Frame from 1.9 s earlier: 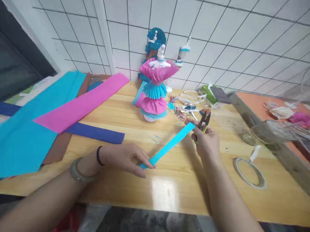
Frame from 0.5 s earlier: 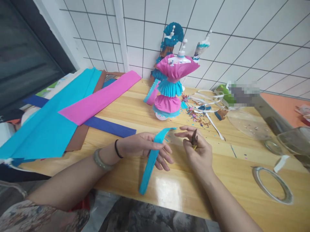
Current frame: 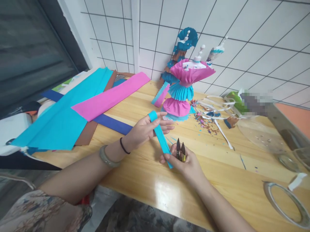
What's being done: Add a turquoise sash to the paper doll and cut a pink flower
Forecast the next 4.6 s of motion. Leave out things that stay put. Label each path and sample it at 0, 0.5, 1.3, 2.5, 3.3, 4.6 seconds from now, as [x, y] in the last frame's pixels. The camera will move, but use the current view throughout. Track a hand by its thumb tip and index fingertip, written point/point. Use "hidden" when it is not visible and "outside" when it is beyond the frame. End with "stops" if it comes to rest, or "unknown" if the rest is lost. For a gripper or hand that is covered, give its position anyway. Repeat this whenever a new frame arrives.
turquoise paper strip: [160, 137] [151, 126] [150, 120] stops
yellow-handled thread snips: [181, 151] [181, 148] [182, 144] [175, 143] stops
left hand: [162, 120]/[167, 115] [144, 103]/[150, 104] [167, 133]/[166, 137] [166, 130]/[163, 132] [168, 135]/[163, 133] [169, 135]/[165, 134]
right hand: [165, 155]/[173, 155] [168, 151]/[167, 153] [171, 146]/[169, 153] [176, 145]/[171, 144] stops

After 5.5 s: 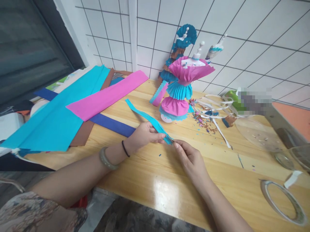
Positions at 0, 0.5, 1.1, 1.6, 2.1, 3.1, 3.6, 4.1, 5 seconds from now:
turquoise paper strip: [150, 119] [150, 120] [150, 120] [152, 121] [153, 121] [153, 123] stops
left hand: [168, 136]/[164, 135] [168, 136]/[165, 135] [168, 135]/[165, 135] [171, 139]/[168, 138] [171, 140]/[166, 139] [169, 140]/[168, 139] [169, 141]/[168, 140] [170, 142]/[168, 140] [171, 143]/[170, 140]

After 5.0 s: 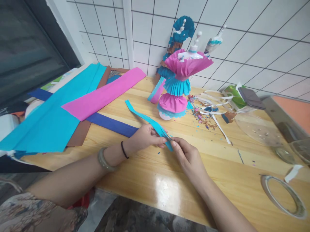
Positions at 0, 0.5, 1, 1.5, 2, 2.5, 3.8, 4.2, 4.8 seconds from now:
yellow-handled thread snips: [170, 139] [171, 138] [171, 137] [171, 137] [179, 142] [174, 142] [170, 138] stops
left hand: [169, 141]/[168, 138] [170, 142]/[169, 140] [170, 143]/[169, 141] [170, 142]/[169, 139] [169, 138]/[167, 130] [164, 132]/[161, 129] [167, 136]/[164, 126] [169, 140]/[167, 129] [169, 140]/[167, 129]

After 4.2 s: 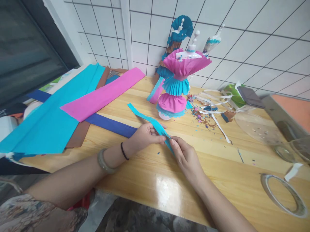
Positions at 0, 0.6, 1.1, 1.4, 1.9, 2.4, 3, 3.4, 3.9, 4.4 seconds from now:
turquoise paper strip: [155, 123] [156, 124] [157, 125] [157, 125] [158, 126] [158, 126] [159, 127] [160, 128] [160, 129] [160, 130]
yellow-handled thread snips: [170, 137] [170, 137] [171, 137] [170, 138] [169, 137] [170, 137] [171, 137] [172, 137] [176, 142] [171, 139]
left hand: [169, 140]/[167, 129] [168, 140]/[167, 129] [167, 134]/[166, 127] [164, 133]/[163, 124] [167, 136]/[165, 126] [168, 138]/[166, 127] [169, 138]/[167, 127] [168, 138]/[167, 124] [165, 133]/[164, 122] [164, 132]/[163, 118]
right hand: [171, 141]/[164, 140] [172, 141]/[164, 144] [173, 141]/[167, 146] [172, 141]/[166, 146] [171, 141]/[165, 143] [172, 141]/[165, 143] [173, 141]/[166, 146] [175, 139]/[168, 146] [166, 145]/[165, 140] [170, 142]/[163, 145]

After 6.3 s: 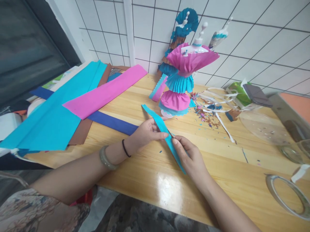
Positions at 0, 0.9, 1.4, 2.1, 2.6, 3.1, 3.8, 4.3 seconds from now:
yellow-handled thread snips: [171, 135] [171, 136] [180, 140] [178, 140] [172, 135] stops

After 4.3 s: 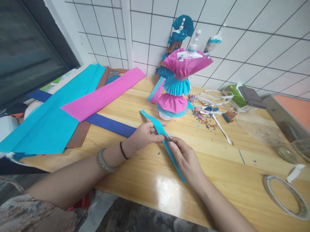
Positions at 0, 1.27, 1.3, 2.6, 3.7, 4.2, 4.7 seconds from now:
turquoise paper strip: [165, 141] [167, 142] [167, 142] [164, 136] [107, 127] [115, 137] [146, 152]
yellow-handled thread snips: [169, 138] [170, 137] [171, 137] [181, 145] [152, 173] [183, 153] hidden
left hand: [167, 138]/[166, 126] [168, 138]/[167, 127] [167, 138]/[167, 127] [142, 111]/[144, 112] [115, 95]/[116, 90] [129, 102]/[130, 101] [156, 123]/[155, 126]
right hand: [169, 143]/[163, 140] [173, 141]/[167, 142] [174, 140]/[167, 141] [173, 148]/[173, 144] [142, 180]/[140, 177] [174, 147]/[174, 145] [190, 133]/[195, 125]

